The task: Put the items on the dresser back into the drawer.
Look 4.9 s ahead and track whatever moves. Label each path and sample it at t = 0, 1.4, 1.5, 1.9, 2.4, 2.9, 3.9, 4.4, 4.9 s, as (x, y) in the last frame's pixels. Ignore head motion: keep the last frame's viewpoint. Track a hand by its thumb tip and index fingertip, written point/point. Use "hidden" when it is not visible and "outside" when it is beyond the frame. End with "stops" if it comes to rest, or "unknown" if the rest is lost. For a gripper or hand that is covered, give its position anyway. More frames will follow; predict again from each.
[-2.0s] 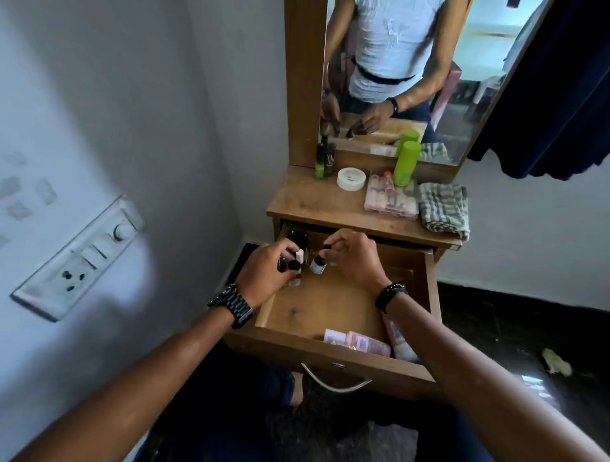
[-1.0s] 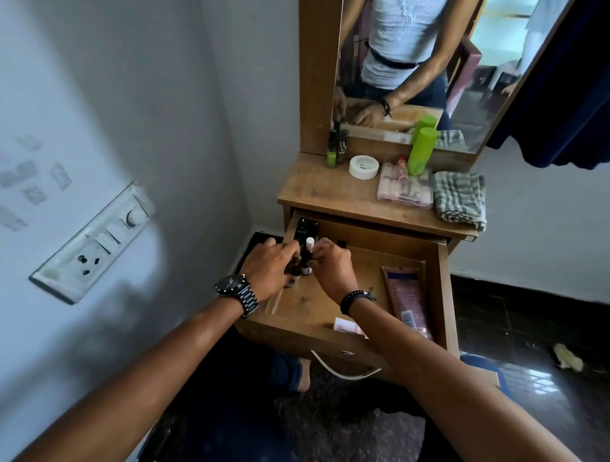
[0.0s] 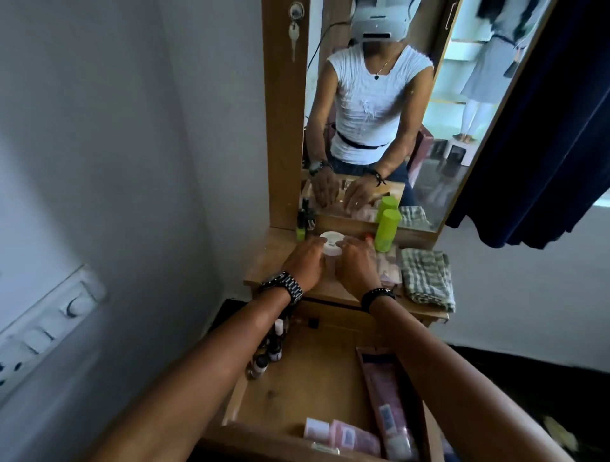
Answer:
round white jar: (331, 243) (310, 351) (302, 372) (282, 380) stops
green nail polish bottle: (301, 228) (301, 228) (301, 228) (301, 228) (301, 228) (301, 229) (306, 254) (296, 327) (295, 322)
clear nail polish bottle with black cap: (311, 224) (311, 224) (311, 224) (311, 224) (311, 224) (311, 224) (326, 261) (315, 331) (310, 321)
left hand: (318, 253)/(324, 236) (292, 345)/(296, 334) (282, 371)/(289, 360) (261, 389)/(274, 389) (278, 347)/(283, 348) (300, 238)/(304, 224) (312, 247)/(309, 235) (300, 319)/(303, 308) (295, 311)/(301, 298)
right hand: (342, 257)/(336, 243) (303, 374)/(308, 342) (298, 399)/(300, 365) (280, 402)/(282, 374) (315, 350)/(307, 341) (323, 241)/(315, 231) (325, 258)/(330, 249) (316, 331)/(319, 318) (309, 325)/(307, 311)

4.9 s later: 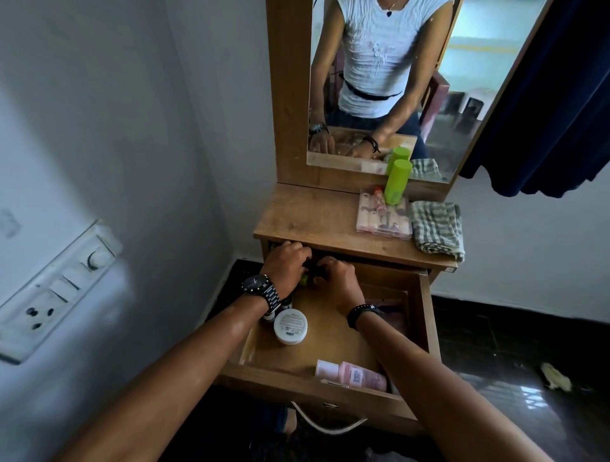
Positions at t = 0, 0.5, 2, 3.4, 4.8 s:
tall lime green bottle: (396, 182) (396, 182) (396, 182) (393, 205) (305, 294)
lip balm tube with red cap: (378, 199) (378, 199) (378, 199) (355, 221) (299, 285)
left hand: (304, 264)/(310, 252) (305, 272)/(308, 260) (364, 214)/(368, 203) (357, 233)/(347, 230) (299, 302)/(298, 297)
right hand: (318, 277)/(316, 265) (335, 284)/(327, 278) (393, 211)/(392, 214) (378, 215)/(393, 204) (329, 288)/(324, 283)

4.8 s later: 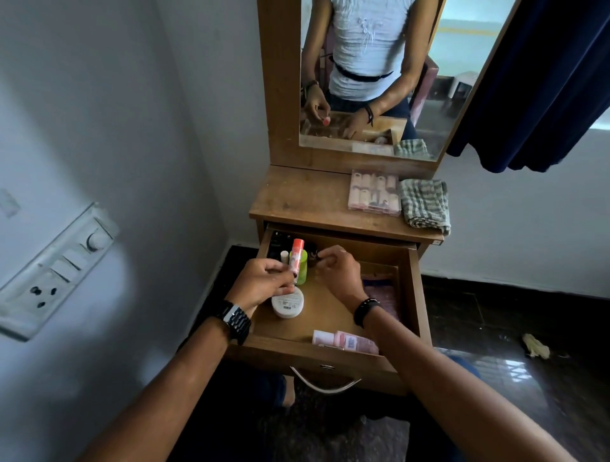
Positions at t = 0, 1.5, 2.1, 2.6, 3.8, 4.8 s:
tall lime green bottle: (301, 268) (298, 266) (364, 260) (368, 262) (377, 267) (377, 267)
lip balm tube with red cap: (295, 259) (308, 321) stops
clear plastic case with pink contents: (375, 192) (375, 192) (375, 192) (375, 192) (374, 192) (342, 300)
left hand: (296, 275)/(295, 270) (303, 313)/(300, 296) (341, 285)/(338, 278) (350, 274)/(354, 268) (354, 210)/(354, 192) (325, 291)/(329, 299)
right hand: (324, 263)/(319, 259) (288, 259)/(303, 253) (381, 250)/(382, 255) (386, 264)/(383, 263) (381, 210)/(385, 200) (361, 307)/(365, 305)

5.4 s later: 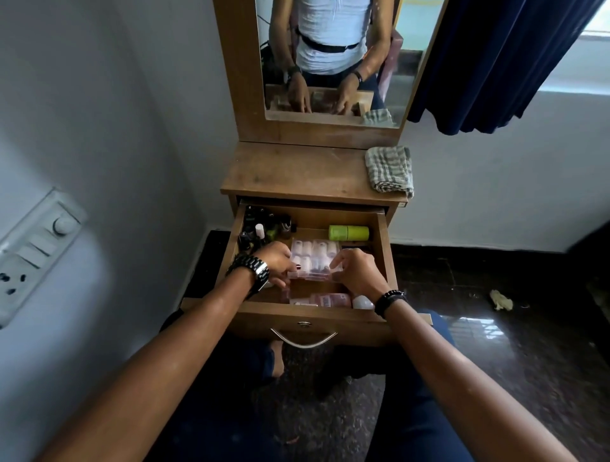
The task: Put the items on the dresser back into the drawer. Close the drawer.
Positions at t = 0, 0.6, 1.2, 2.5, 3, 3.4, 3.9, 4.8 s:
lip balm tube with red cap: (285, 291) (285, 291) (285, 291) (286, 249) (286, 244) (286, 244) hidden hidden
wooden drawer with metal handle: (307, 273) (307, 273) (307, 273) (307, 273) (307, 273) (308, 267) (312, 235) (315, 214)
left hand: (295, 267)/(295, 260) (286, 267)/(295, 253) (272, 255)/(284, 241) (263, 278)/(269, 266) (306, 293)/(295, 270) (308, 317)/(304, 257) (314, 241)/(305, 188) (309, 207)/(309, 189)
right hand: (332, 273)/(333, 267) (314, 288)/(305, 268) (300, 287)/(291, 265) (284, 253)/(286, 249) (318, 300)/(327, 259) (313, 307)/(328, 259) (317, 230)/(334, 194) (327, 211)/(330, 196)

